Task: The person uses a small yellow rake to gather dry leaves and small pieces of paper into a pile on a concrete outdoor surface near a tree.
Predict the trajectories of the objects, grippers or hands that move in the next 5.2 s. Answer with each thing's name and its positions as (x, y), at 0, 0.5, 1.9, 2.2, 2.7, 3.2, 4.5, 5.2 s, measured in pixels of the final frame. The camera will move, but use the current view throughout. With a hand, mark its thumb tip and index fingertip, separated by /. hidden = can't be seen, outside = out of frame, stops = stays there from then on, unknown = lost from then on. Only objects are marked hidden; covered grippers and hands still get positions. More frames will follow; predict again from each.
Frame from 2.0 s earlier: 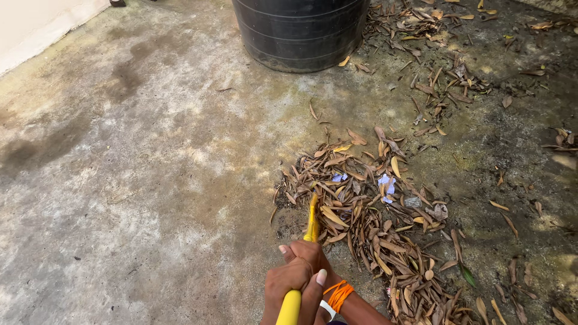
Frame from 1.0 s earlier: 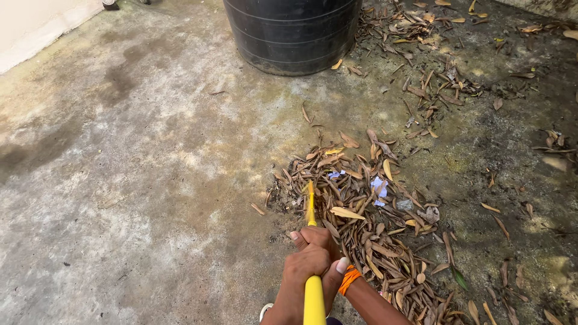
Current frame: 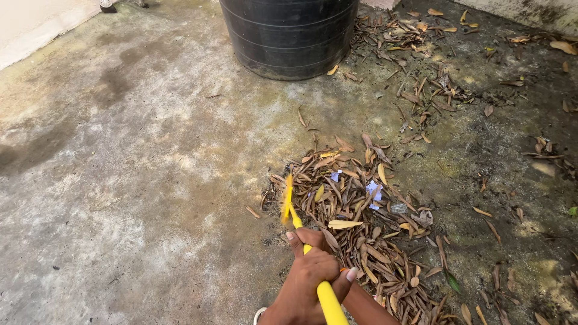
yellow broom: (298, 224) (343, 230) (327, 217) (341, 236) (359, 228) (324, 229) (223, 209) (185, 181)
left hand: (351, 275)/(323, 286) (371, 262)/(346, 269) (376, 291)/(351, 299) (366, 287)/(345, 294) (377, 290)/(350, 298) (339, 278)/(318, 286) (225, 229)/(210, 236) (207, 211)/(188, 223)
right hand: (289, 234)/(306, 242) (329, 240)/(343, 248) (316, 234)/(330, 243) (321, 248)/(335, 253) (337, 240)/(351, 252) (309, 241)/(322, 249) (218, 224)/(230, 227) (182, 201)/(194, 200)

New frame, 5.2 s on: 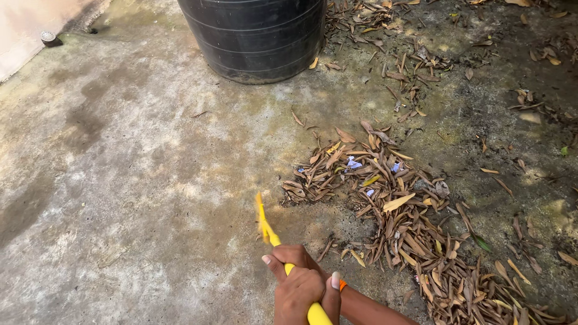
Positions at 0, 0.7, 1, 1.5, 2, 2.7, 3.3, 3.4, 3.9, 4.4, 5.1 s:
yellow broom: (275, 240) (303, 236) (277, 228) (325, 246) (338, 231) (460, 257) (422, 310) (436, 304) (517, 299) outside (515, 306)
left hand: (333, 276)/(319, 297) (311, 283)/(302, 297) (323, 271)/(307, 288) (350, 285)/(330, 294) (382, 280)/(358, 294) (492, 307)/(472, 324) outside outside outside outside outside
right hand: (266, 260)/(280, 255) (276, 263)/(296, 265) (264, 248)/(281, 250) (310, 262)/(326, 266) (320, 242)/(337, 250) (408, 266)/(424, 274) (394, 324)/(411, 323) (403, 324)/(421, 324) (451, 308)/(469, 317) outside (460, 314)/(480, 324)

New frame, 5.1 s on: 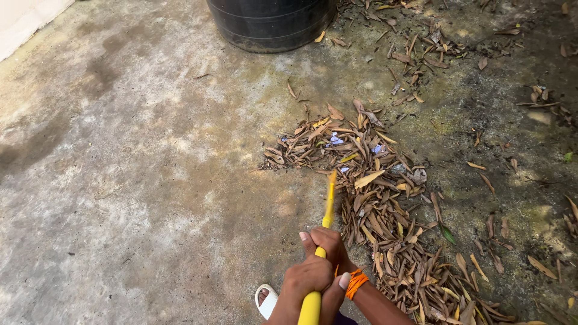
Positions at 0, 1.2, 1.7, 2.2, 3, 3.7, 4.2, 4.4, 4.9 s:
yellow broom: (326, 222) (333, 188) (316, 169) (279, 119) (242, 115) (248, 64) (222, 83) (243, 85) (217, 58)
left hand: (345, 280)/(320, 291) (353, 246)/(330, 254) (309, 194)/(290, 198) (253, 135)/(241, 144) (266, 128)/(254, 135) (242, 65)/(226, 71) (227, 87)/(213, 93) (235, 89)/(221, 95) (219, 69)/(204, 76)
right hand: (303, 234)/(319, 245) (314, 203)/(327, 215) (302, 184)/(314, 191) (263, 135)/(273, 145) (237, 134)/(244, 132) (242, 95)/(255, 102) (220, 108)/(232, 110) (238, 108)/(249, 110) (215, 81)/(225, 87)

